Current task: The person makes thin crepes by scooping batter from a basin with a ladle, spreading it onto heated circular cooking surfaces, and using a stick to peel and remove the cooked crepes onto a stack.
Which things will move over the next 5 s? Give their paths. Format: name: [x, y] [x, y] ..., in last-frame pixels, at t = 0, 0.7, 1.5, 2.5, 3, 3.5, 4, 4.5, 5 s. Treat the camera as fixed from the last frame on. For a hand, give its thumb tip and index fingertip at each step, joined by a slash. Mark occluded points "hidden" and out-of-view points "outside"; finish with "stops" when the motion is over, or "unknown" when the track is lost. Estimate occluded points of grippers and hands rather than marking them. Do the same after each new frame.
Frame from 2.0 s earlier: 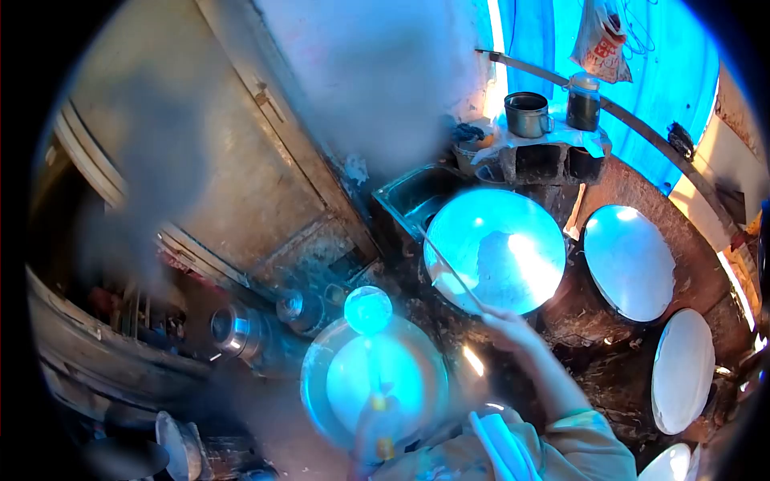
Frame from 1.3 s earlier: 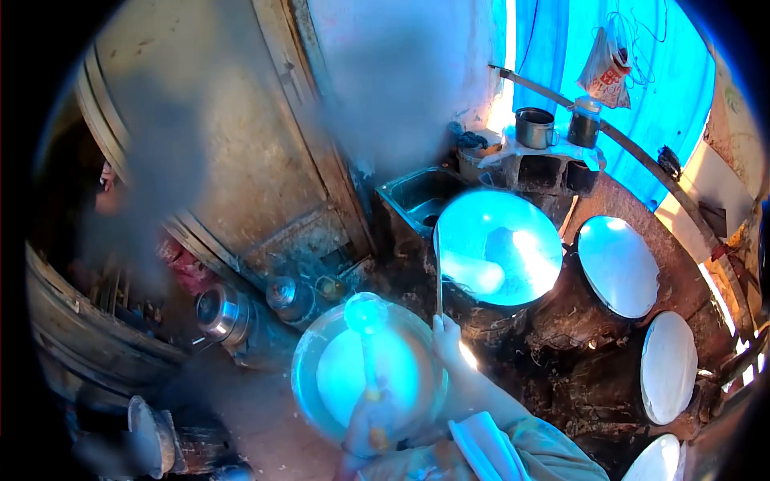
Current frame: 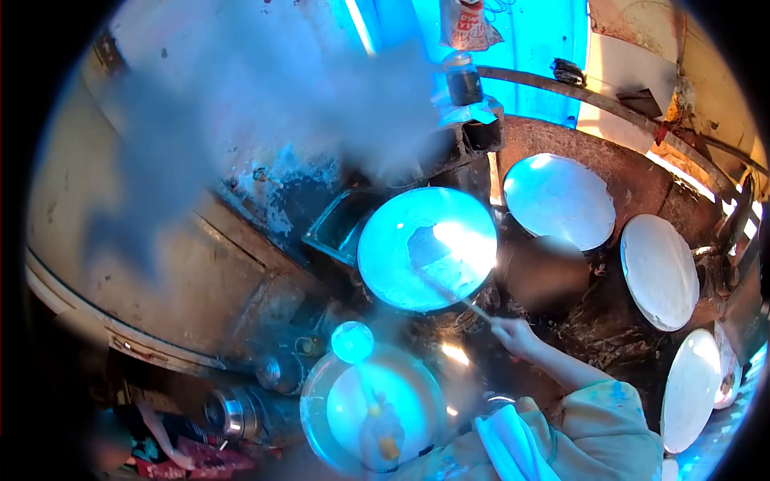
metal ladle with yellow handle: [367, 387] [374, 373] [360, 366] [414, 297] [372, 308] [428, 306] [384, 325] [365, 419] [381, 388]
long flat wooden stick: [463, 301] [454, 275] [450, 285] [442, 289] [407, 273] [480, 293] [480, 304] [503, 287] [487, 279]
left hand: [381, 415]/[385, 393] [387, 402]/[389, 382] [380, 406]/[379, 381] [450, 312]/[438, 310] [388, 328]/[390, 324] [446, 340]/[441, 332] [412, 353]/[417, 342] [379, 437]/[384, 428] [396, 411]/[400, 402]
right hand: [494, 329]/[491, 324] [454, 289]/[454, 284] [472, 303]/[465, 298] [465, 323]/[461, 316] [441, 313]/[433, 303] [484, 310]/[485, 297] [482, 325]/[483, 305] [501, 300]/[500, 300] [505, 304]/[504, 294]

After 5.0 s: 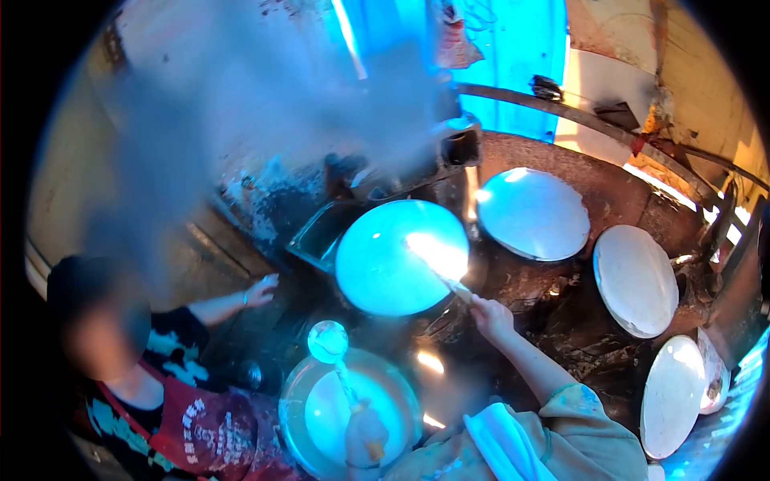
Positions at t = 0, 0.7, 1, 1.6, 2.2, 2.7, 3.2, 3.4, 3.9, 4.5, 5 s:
metal ladle with yellow handle: [348, 385] [460, 262] [447, 269] [450, 264] [620, 325] [683, 435] [675, 448] [666, 436] [425, 413] [392, 432] [338, 428]
long flat wooden stick: [455, 286] [595, 216] [591, 222] [626, 197] hidden hidden outside hidden [544, 417] [436, 419] [398, 417]
thin round crepe: [533, 214] [533, 214] [538, 209] [567, 199] [677, 466] hidden hidden hidden hidden hidden hidden
left hand: [362, 408]/[366, 399] [460, 292]/[472, 280] [455, 298]/[461, 285] [453, 289]/[459, 279] [604, 346]/[617, 345] [669, 437]/[673, 447] [662, 453]/[667, 460] [651, 443]/[659, 448] [429, 428]/[442, 430] [405, 442]/[396, 440] [366, 458]/[365, 447]
right hand: [472, 310]/[471, 301] [583, 235]/[584, 246] [583, 223]/[581, 236] [602, 214]/[604, 220] unknown

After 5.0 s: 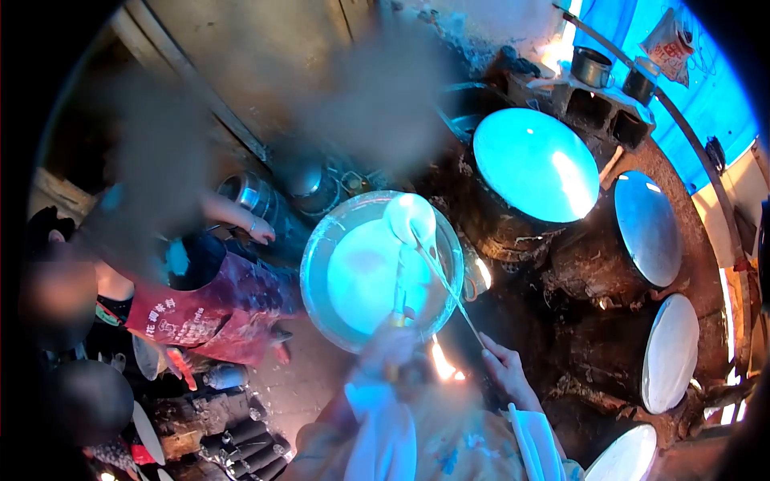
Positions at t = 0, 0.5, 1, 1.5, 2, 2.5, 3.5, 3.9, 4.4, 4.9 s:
metal ladle with yellow handle: [401, 274] [343, 267] [532, 206] [700, 260] [676, 247] [670, 215] [621, 203] [621, 183] [625, 170] [629, 170]
long flat wooden stick: [457, 301] [424, 246] [565, 247] [678, 280] [672, 275] [663, 263] [667, 236] [665, 235] [667, 243] [685, 237]
left hand: [406, 324]/[412, 311] [341, 300]/[350, 288] [498, 260]/[515, 251] [693, 277]/[692, 276] [662, 255]/[669, 246] [656, 221]/[663, 215] [612, 229]/[610, 214] [613, 221]/[614, 210] [626, 213]/[624, 201] [628, 216]/[629, 199]
right hand: [484, 350]/[479, 335] [462, 317]/[463, 292] [558, 319]/[571, 306] [656, 313]/[659, 309] [661, 290]/[659, 288] [657, 268]/[655, 269] [669, 255]/[666, 257] [671, 253]/[668, 254] [679, 266]/[674, 264] [684, 254]/[681, 253]

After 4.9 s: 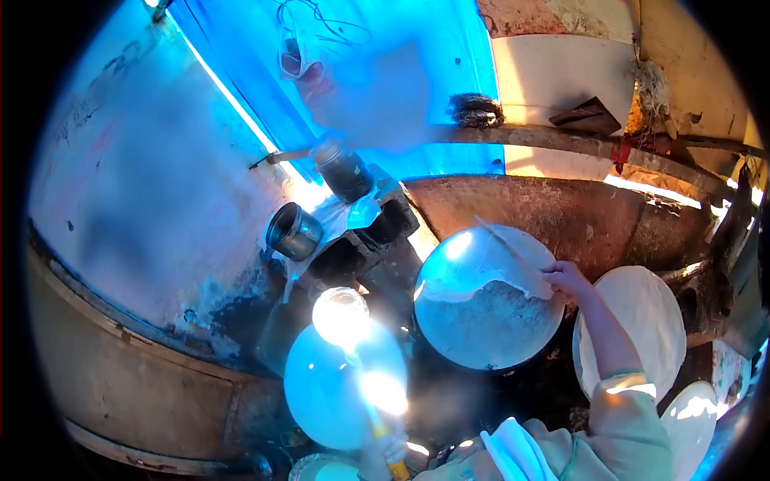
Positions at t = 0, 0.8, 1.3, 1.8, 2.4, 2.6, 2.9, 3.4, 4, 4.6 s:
metal ladle with yellow handle: [362, 379] [371, 379] [374, 379] [376, 402] [323, 459] [319, 465] [330, 456] [346, 448] [354, 441] [390, 440]
long flat wooden stick: [527, 262] [515, 276] [489, 287] [512, 317] [436, 383] [480, 381] [458, 379] [522, 369] [532, 373] [508, 355]
left hand: [394, 433]/[388, 406] [391, 438]/[393, 407] [400, 440]/[399, 409] [394, 442]/[395, 416] outside/[343, 472] outside/[338, 478] outside/[351, 472] outside/[366, 463] [365, 476]/[373, 456] [390, 473]/[401, 453]
right hand: [542, 284]/[540, 279] [548, 288]/[542, 284] [521, 296]/[517, 293] [549, 327]/[545, 322] [432, 398]/[433, 402] [471, 415]/[468, 421] [462, 411]/[460, 414] [526, 408]/[523, 401] [544, 417]/[546, 401] [506, 377]/[509, 364]

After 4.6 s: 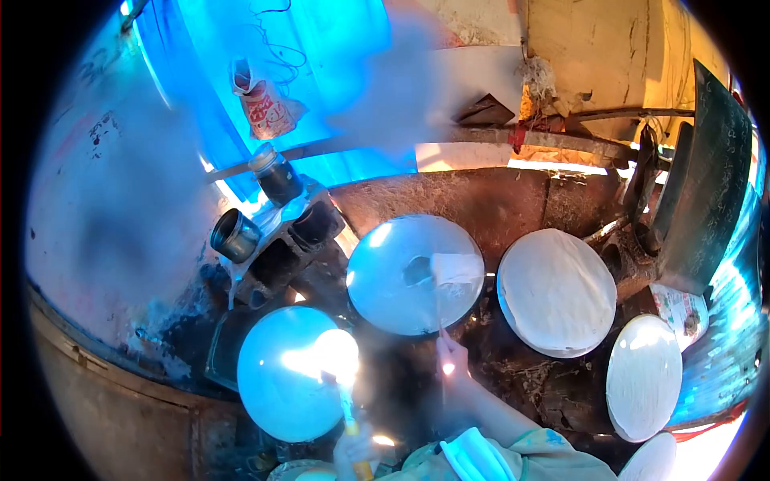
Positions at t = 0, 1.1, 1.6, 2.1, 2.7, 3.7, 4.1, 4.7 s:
metal ladle with yellow handle: [346, 399] [407, 322] [360, 332] [386, 326] [342, 389] [382, 348] [466, 280] [463, 282]
long flat wooden stick: [439, 315] [418, 329] [416, 316] [424, 330] [461, 311] [483, 344] [492, 313] [489, 318]
left hand: [354, 435]/[360, 412] [432, 344]/[432, 346] [383, 352]/[384, 342] [397, 349]/[402, 344] [352, 418]/[358, 406] [400, 386]/[403, 373] [479, 306]/[472, 299] [477, 302]/[473, 301]
right hand: [443, 335]/[443, 325] [444, 353]/[434, 349] [441, 332]/[439, 317] [440, 357]/[435, 353] [470, 326]/[473, 318] [500, 383]/[496, 380] [494, 330]/[493, 324] [494, 325]/[489, 321]

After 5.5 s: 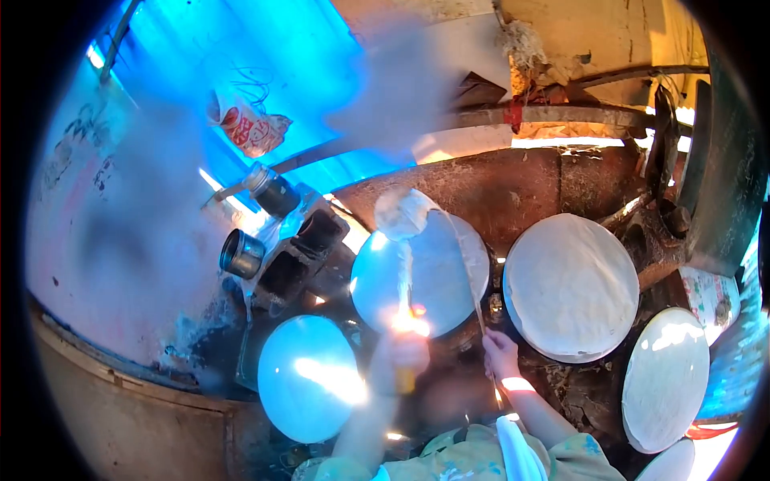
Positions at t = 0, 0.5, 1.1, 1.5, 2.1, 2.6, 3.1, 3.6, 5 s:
metal ladle with yellow handle: [404, 274] [408, 318] [323, 362] [301, 394] [333, 382] [331, 409] [299, 392] [381, 423] [595, 465]
long flat wooden stick: [476, 307] [445, 335] [403, 344] [423, 315] [463, 324] [436, 371] [456, 363] [503, 319] hidden
left hand: [411, 320]/[423, 310] [418, 334]/[422, 330] [334, 389]/[336, 382] [314, 416]/[318, 408] [344, 418]/[348, 405] [333, 434]/[339, 425] [317, 421]/[317, 411] [389, 448]/[396, 439] [571, 478]/outside
right hand: [486, 335]/[484, 329] [453, 348]/[449, 345] [420, 349]/[420, 346] [433, 319]/[434, 314] [475, 347]/[474, 337] [456, 394]/[456, 388] [469, 409]/[476, 400] [531, 334]/[538, 327] unknown

